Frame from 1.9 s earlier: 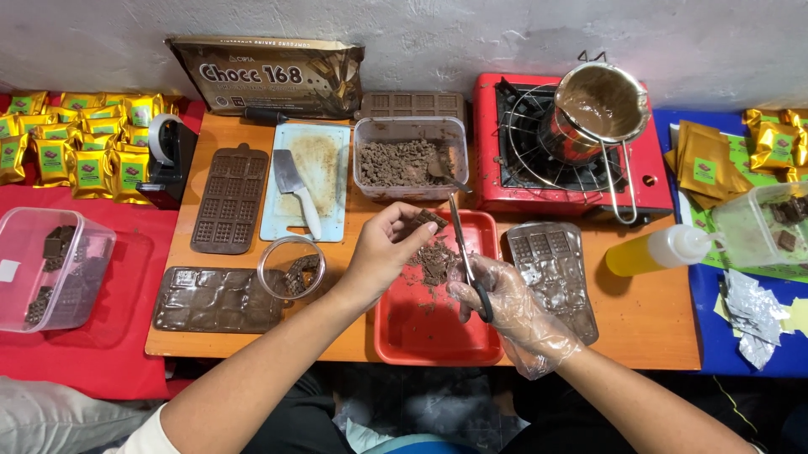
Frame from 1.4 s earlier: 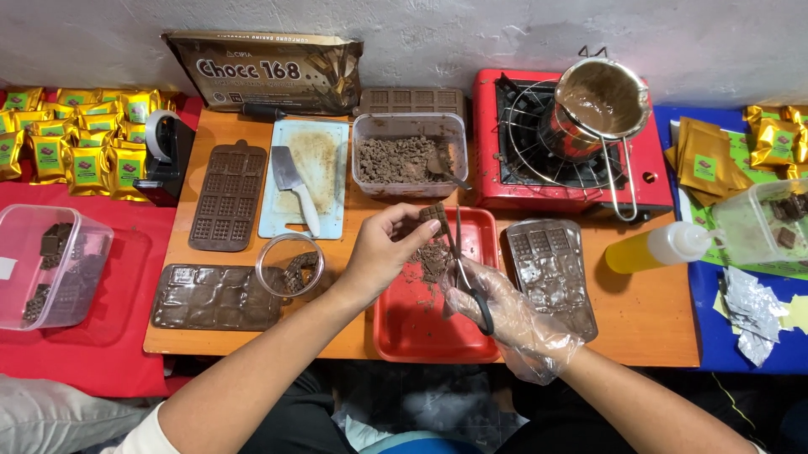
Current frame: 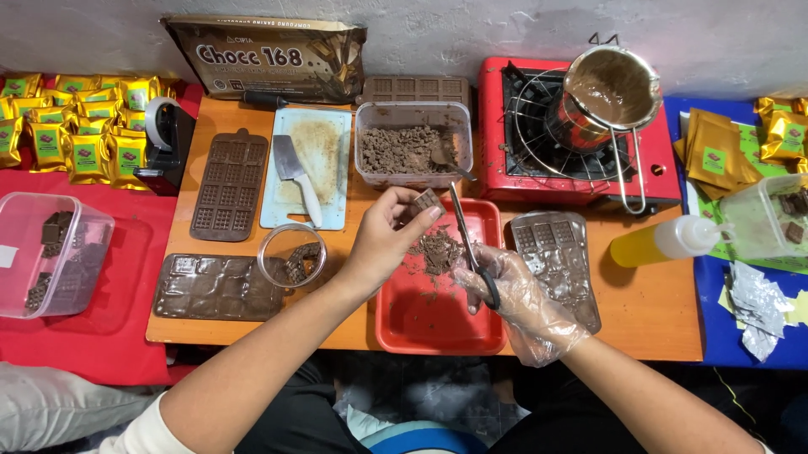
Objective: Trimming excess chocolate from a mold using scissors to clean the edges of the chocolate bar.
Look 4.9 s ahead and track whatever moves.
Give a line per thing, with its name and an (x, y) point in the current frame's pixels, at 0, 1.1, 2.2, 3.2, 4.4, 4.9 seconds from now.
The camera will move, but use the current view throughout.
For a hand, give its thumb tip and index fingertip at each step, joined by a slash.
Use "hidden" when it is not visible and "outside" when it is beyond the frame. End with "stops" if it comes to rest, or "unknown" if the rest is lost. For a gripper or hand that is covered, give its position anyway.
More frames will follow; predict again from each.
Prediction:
small chocolate bar: (425, 203) (443, 216) (429, 215) (434, 211) stops
left hand: (437, 210)/(426, 200) (442, 218)/(436, 213) stops

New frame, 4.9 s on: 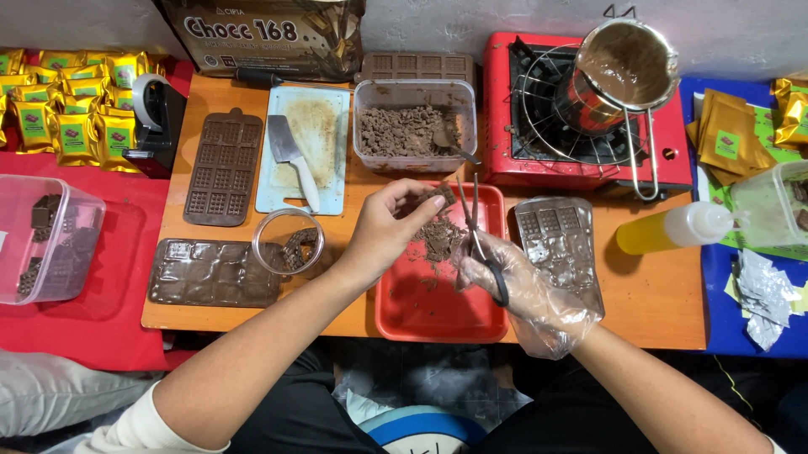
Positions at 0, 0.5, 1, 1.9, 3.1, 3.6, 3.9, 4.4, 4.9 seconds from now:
right hand: (452, 262)/(451, 264) (447, 274)/(448, 272) (446, 271)/(450, 272) (453, 266)/(463, 267) (442, 273)/(449, 274) (446, 278)/(456, 277) (453, 266)/(461, 268) (444, 269)/(447, 267) (446, 275)/(451, 273)

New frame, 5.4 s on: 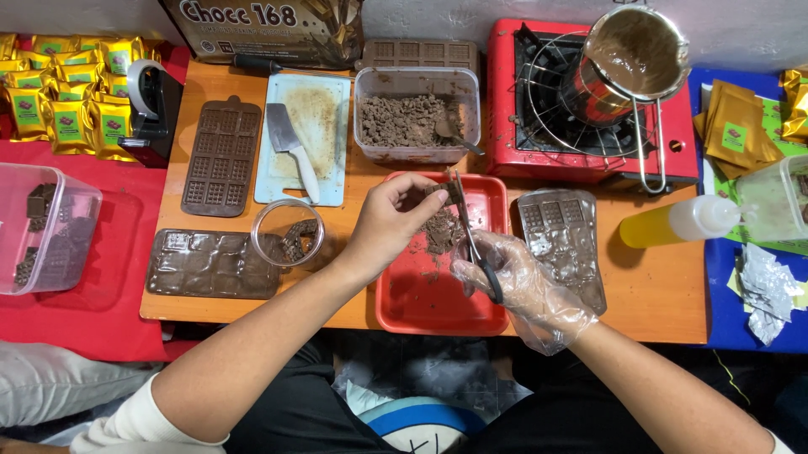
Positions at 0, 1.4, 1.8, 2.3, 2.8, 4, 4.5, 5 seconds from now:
black-handled scissors: (471, 245) (501, 212) (503, 213) (507, 213) (500, 215) (472, 241) stops
small chocolate bar: (448, 192) (464, 225) (468, 231) (468, 225) (466, 231) (443, 185) (447, 189) (449, 190)
left hand: (446, 196)/(444, 188) (462, 231)/(465, 217) (467, 237)/(472, 225) (465, 227)/(467, 212) (465, 237)/(469, 223) (439, 190)/(436, 178) (444, 194)/(440, 183) (445, 196)/(439, 184)
right hand: (448, 268)/(454, 265) (476, 232)/(481, 229) (480, 226)/(484, 231) (483, 230)/(483, 228) (480, 226)/(479, 229) (448, 266)/(451, 253) (450, 263)/(453, 257) (447, 263)/(457, 257)

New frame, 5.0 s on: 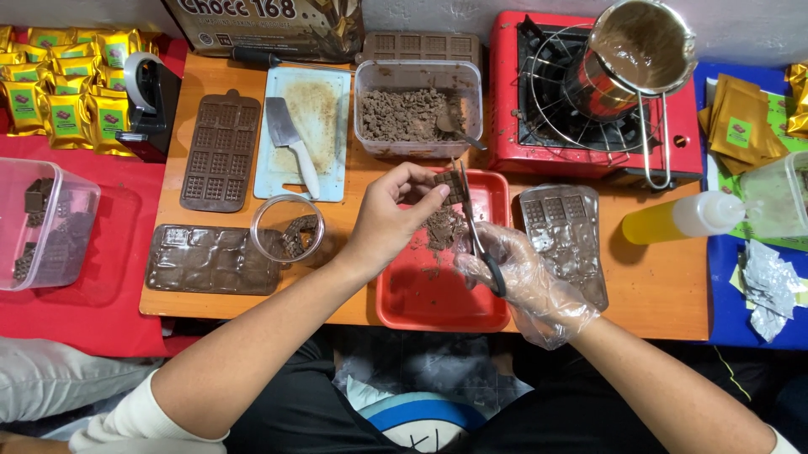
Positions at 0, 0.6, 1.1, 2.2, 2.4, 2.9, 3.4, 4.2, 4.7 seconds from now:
black-handled scissors: (475, 236) (478, 230) (465, 236) (465, 253) (465, 254) (470, 262) (466, 262) (465, 266) (467, 259)
small chocolate bar: (451, 185) (449, 185) (313, 171) hidden hidden hidden hidden hidden hidden
left hand: (446, 192)/(441, 180) (444, 190)/(441, 178) (317, 176)/(309, 164) (295, 243)/(296, 242) (297, 243)/(295, 241) (297, 245)/(295, 243) (304, 235)/(305, 225) (294, 234)/(312, 223) (296, 230)/(315, 239)
right hand: (448, 259)/(458, 253) (448, 259)/(460, 251) (453, 275)/(459, 257) (468, 286)/(468, 265) (467, 286)/(468, 268) (472, 297)/(471, 277) (478, 298)/(471, 281) (476, 297)/(465, 277) (476, 291)/(469, 267)

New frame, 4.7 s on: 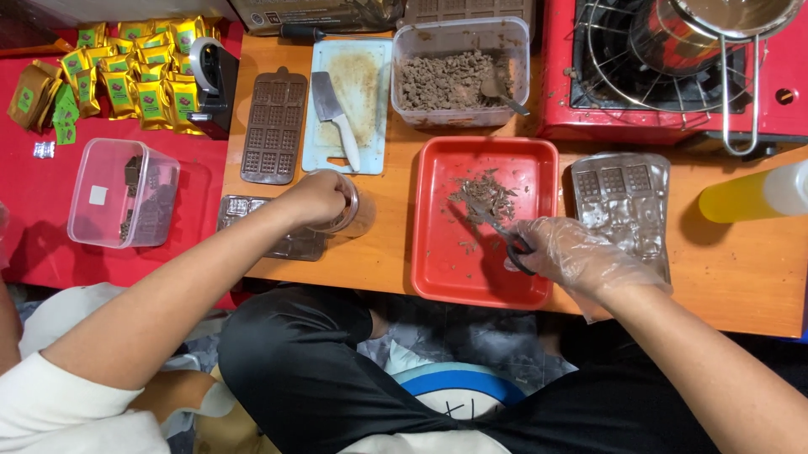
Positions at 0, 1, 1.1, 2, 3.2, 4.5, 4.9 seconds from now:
black-handled scissors: (504, 233) (484, 266) (480, 272) (463, 266) stops
chocolate-coated silicone mold: (621, 216) (621, 216) (621, 216) (618, 229) (495, 209) (459, 196) (467, 192)
left hand: (333, 201)/(353, 210) (463, 218)/(449, 228) (448, 212)/(451, 212) (479, 214)/(472, 195) (502, 196)/(503, 184) (479, 172)/(477, 164) (478, 168)/(474, 162)
right hand: (512, 266)/(506, 242) (497, 279)/(499, 269) (491, 289)/(491, 279) (610, 211)/(655, 183) (541, 163)/(524, 176) (506, 193)/(498, 160) (544, 154)/(528, 153)

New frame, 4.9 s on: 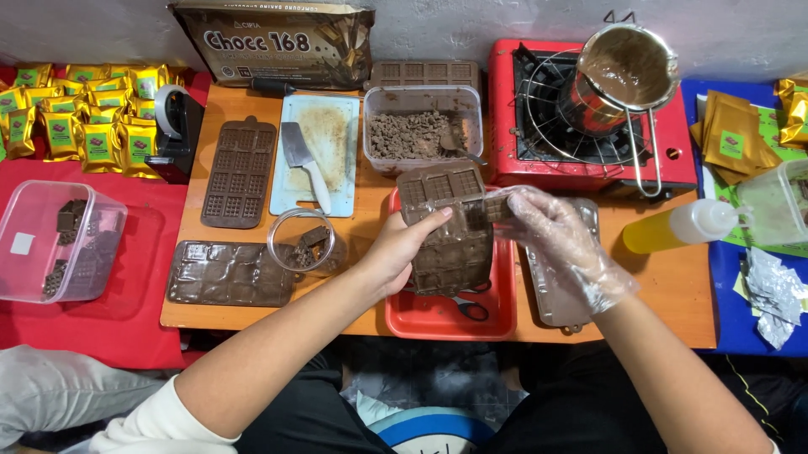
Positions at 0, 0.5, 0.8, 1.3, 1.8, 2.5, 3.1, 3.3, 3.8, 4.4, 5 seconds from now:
black-handled scissors: (465, 303) (465, 303) (465, 303) (465, 303) (465, 303) (438, 293) (494, 284) (501, 253) (478, 252) stops
chocolate-coated silicone mold: (447, 230) (508, 246) (572, 258) (564, 261) stops
small chocolate bar: (494, 208) (526, 212) (590, 233) (583, 221) (468, 232) (447, 210) (427, 200) (428, 201) (448, 210) stops
left hand: (452, 209)/(445, 205) (453, 196)/(448, 210) (441, 206)/(444, 207) (457, 228)/(459, 218) (461, 237)/(461, 226) (444, 216)/(440, 206) (425, 205)/(422, 196) (427, 205)/(424, 198) (446, 216)/(443, 208) stops
right hand: (509, 196)/(494, 196) (516, 199)/(518, 196) (600, 227)/(589, 230) (589, 215)/(593, 210) (482, 237)/(474, 235) (470, 304)/(459, 277) (478, 306)/(475, 283) (487, 261)/(479, 249) (462, 264)/(461, 264) (454, 267)/(458, 264) (451, 269)/(460, 262)

